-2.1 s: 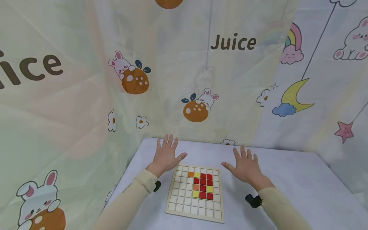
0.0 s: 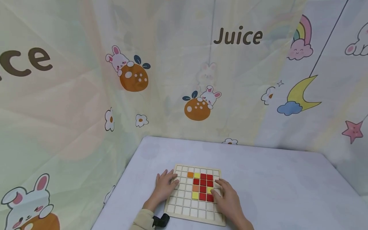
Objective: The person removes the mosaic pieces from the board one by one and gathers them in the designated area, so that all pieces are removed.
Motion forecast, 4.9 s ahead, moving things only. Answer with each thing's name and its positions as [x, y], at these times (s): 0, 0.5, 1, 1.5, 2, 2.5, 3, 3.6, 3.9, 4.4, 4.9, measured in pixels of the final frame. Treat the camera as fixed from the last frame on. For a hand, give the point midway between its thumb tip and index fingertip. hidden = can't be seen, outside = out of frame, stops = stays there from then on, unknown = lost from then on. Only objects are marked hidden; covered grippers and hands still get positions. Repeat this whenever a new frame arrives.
red square mosaic tile: [210, 198] [210, 198] [210, 196] [209, 197] [210, 197] [209, 197] [216, 191] [227, 185] [230, 182] [229, 179] [228, 179]
right hand: [215, 186] [212, 194] [209, 198] [209, 199] [209, 199] [209, 199] [216, 192] [227, 186] [233, 183] stops

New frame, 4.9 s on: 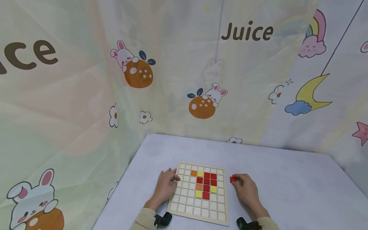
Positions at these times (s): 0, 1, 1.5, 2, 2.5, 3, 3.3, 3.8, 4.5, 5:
yellow square mosaic tile: [213, 189] [213, 189] [213, 189] [213, 189] [213, 189] [213, 189] [213, 189] [213, 189] [216, 187] [225, 183]
right hand: [236, 181] [237, 179] [226, 184] [217, 188] [215, 191] [215, 191] [214, 191] [214, 191] [217, 188] [227, 184]

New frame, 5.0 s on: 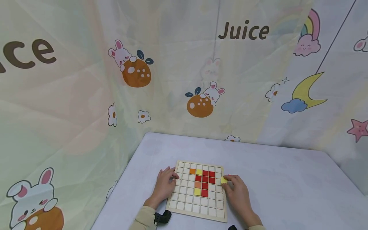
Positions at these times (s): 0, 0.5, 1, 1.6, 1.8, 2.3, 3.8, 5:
yellow square mosaic tile: [224, 180] [233, 179] [239, 180] stops
right hand: [225, 182] [236, 180] [242, 180] [245, 181] [245, 181] [244, 181] [241, 178] [209, 191]

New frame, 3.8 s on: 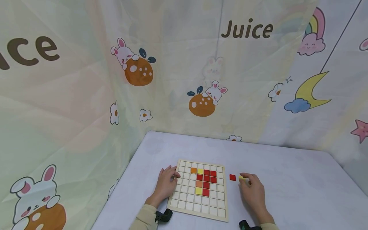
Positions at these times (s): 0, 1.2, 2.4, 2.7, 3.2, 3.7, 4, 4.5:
red square mosaic tile: [206, 192] [206, 192] [206, 192] [206, 192] [205, 192] [210, 190] [216, 187] [226, 183]
right hand: [243, 178] [211, 190] [206, 195] [206, 194] [205, 194] [209, 191] [215, 186] [227, 184]

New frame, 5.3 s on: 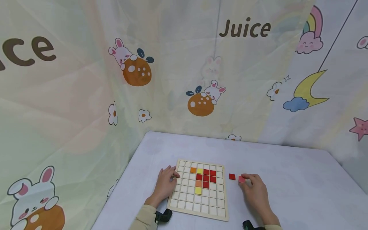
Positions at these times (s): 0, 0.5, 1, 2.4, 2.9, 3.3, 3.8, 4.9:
red square mosaic tile: [241, 180] [248, 180] [250, 180] stops
right hand: [244, 180] [250, 181] [253, 182] [255, 181] [256, 181] [254, 179] [240, 178] [211, 184]

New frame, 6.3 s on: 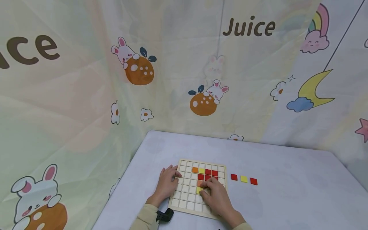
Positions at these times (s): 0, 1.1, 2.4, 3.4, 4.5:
yellow square mosaic tile: [200, 190] [200, 190] [220, 179] [241, 175] [258, 176]
right hand: [201, 191] [199, 193] [221, 180] [243, 176] [262, 178]

